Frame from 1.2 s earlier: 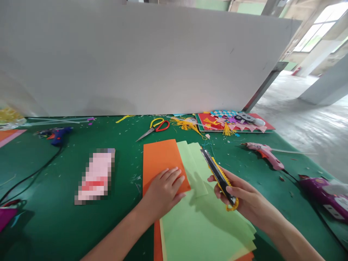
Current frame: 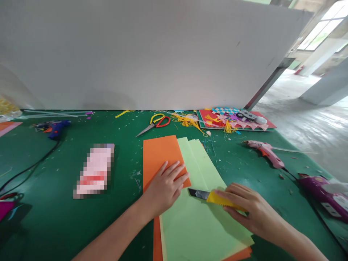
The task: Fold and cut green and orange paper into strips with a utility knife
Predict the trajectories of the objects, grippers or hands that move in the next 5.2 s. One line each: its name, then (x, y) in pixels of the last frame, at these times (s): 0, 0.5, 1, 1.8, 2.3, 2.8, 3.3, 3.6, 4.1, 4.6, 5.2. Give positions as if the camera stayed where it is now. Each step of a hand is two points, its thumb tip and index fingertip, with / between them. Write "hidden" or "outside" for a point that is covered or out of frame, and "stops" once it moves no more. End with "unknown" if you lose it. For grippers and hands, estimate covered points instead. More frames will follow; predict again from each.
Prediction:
yellow utility knife: (217, 199) (219, 199) (213, 206) (219, 201) (216, 209) (212, 201) (211, 201) (211, 199) (211, 196) (217, 198) (228, 197)
right hand: (227, 205)/(214, 193) (228, 204)/(214, 190) (220, 215)/(207, 197) (225, 211)/(215, 193) (225, 224)/(211, 204) (216, 210)/(204, 191) (215, 208)/(204, 191) (214, 205)/(204, 189) (216, 204)/(206, 188) (225, 207)/(211, 191) (239, 209)/(219, 186)

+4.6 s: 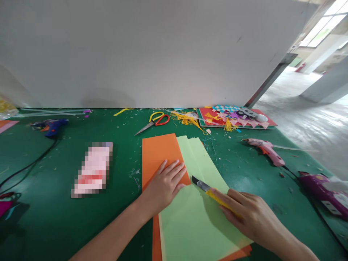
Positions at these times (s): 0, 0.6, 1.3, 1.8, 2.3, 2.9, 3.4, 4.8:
yellow utility knife: (216, 197) (227, 196) (229, 189) (217, 196) (210, 191) (209, 191) (208, 189) (206, 180)
right hand: (224, 206)/(211, 189) (239, 209)/(219, 185) (238, 205)/(227, 186) (228, 205)/(215, 189) (217, 199)/(208, 183) (215, 198)/(208, 183) (214, 196)/(206, 181) (211, 187)/(204, 172)

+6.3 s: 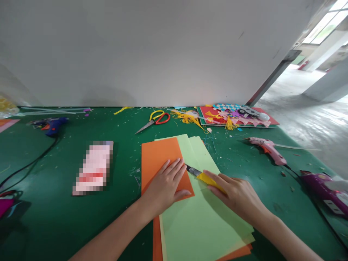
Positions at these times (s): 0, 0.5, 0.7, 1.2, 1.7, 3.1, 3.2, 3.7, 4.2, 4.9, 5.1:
yellow utility knife: (207, 179) (206, 178) (205, 177) (202, 170) (198, 163) (202, 172) (201, 171) (200, 169) (198, 163) (193, 154) (199, 146)
folded orange paper: (165, 170) (165, 170) (165, 170) (165, 170) (165, 170) (168, 190) stops
right hand: (211, 186)/(205, 171) (211, 186)/(205, 170) (210, 184)/(204, 168) (207, 177)/(201, 163) (203, 169)/(198, 157) (206, 178)/(201, 165) (206, 178)/(201, 165) (204, 175)/(199, 163) (202, 169)/(197, 157) (197, 160)/(194, 150) (203, 151)/(200, 142)

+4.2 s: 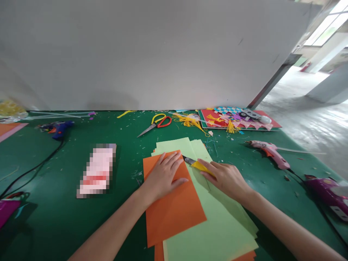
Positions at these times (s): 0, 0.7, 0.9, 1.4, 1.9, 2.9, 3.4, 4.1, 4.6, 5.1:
yellow utility knife: (200, 166) (194, 157) (201, 150) (210, 156) (200, 154) (202, 151) (187, 170) (210, 153) (208, 151) (212, 159)
folded orange paper: (170, 193) (170, 193) (170, 193) (170, 193) (170, 193) (170, 198) (172, 192) (186, 192) stops
folded light green paper: (186, 163) (186, 163) (186, 163) (186, 163) (187, 158) (164, 152) (112, 148) (171, 160) (172, 161) (167, 160)
left hand: (188, 181)/(185, 160) (188, 181)/(184, 161) (187, 180)/(184, 161) (185, 176)/(183, 161) (184, 176)/(187, 168) (150, 147)/(150, 140) (133, 149)/(137, 137) (160, 157)/(153, 140) (159, 157)/(157, 138) (185, 185)/(188, 166)
right hand: (203, 172)/(199, 160) (199, 163)/(196, 153) (205, 155)/(201, 146) (209, 148)/(203, 150) (199, 163)/(201, 145) (200, 161)/(202, 144) (191, 178)/(187, 152) (208, 155)/(206, 146) (207, 157)/(205, 147) (215, 164)/(208, 156)

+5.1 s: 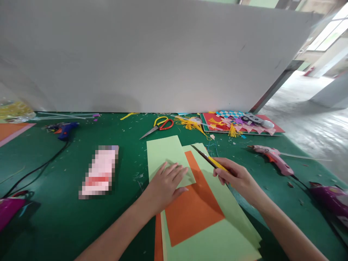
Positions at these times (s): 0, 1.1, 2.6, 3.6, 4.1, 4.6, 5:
yellow utility knife: (214, 163) (218, 200) (204, 207) (207, 202) (206, 194) (213, 185) (220, 198)
left hand: (187, 188)/(190, 170) (182, 182)/(193, 174) (179, 182)/(192, 175) (180, 182)/(192, 175) (180, 182)/(191, 175) (188, 190)/(193, 176) (189, 192)/(195, 178)
right hand: (216, 168)/(210, 160) (228, 207)/(216, 198) (209, 215)/(201, 199) (211, 206)/(203, 194) (212, 200)/(202, 186) (217, 190)/(211, 179) (227, 208)/(216, 193)

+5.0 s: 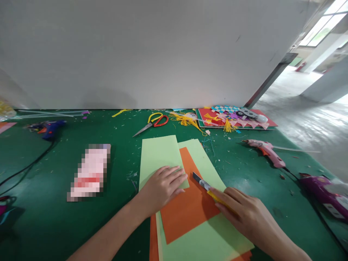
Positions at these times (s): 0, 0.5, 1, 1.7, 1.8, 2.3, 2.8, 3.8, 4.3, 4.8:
yellow utility knife: (214, 194) (209, 201) (202, 188) (198, 181) (197, 180) (202, 195) (200, 189) (203, 193) (200, 188) (205, 185)
folded light green paper: (162, 164) (162, 164) (162, 164) (162, 164) (162, 164) (162, 179) (162, 179) (164, 194) stops
left hand: (183, 189)/(189, 176) (181, 185)/(189, 176) (179, 182)/(186, 171) (179, 182)/(186, 171) (179, 182)/(186, 171) (180, 192)/(189, 185) (184, 193)/(187, 174) (187, 198)/(191, 181) (182, 189)/(184, 170) (182, 188)/(184, 170)
right hand: (221, 204)/(210, 189) (217, 212)/(203, 196) (206, 194)/(196, 183) (203, 187)/(194, 176) (202, 185)/(194, 175) (208, 202)/(198, 189) (206, 196)/(197, 185) (208, 201)/(198, 188) (207, 194)/(198, 184) (212, 192)/(202, 179)

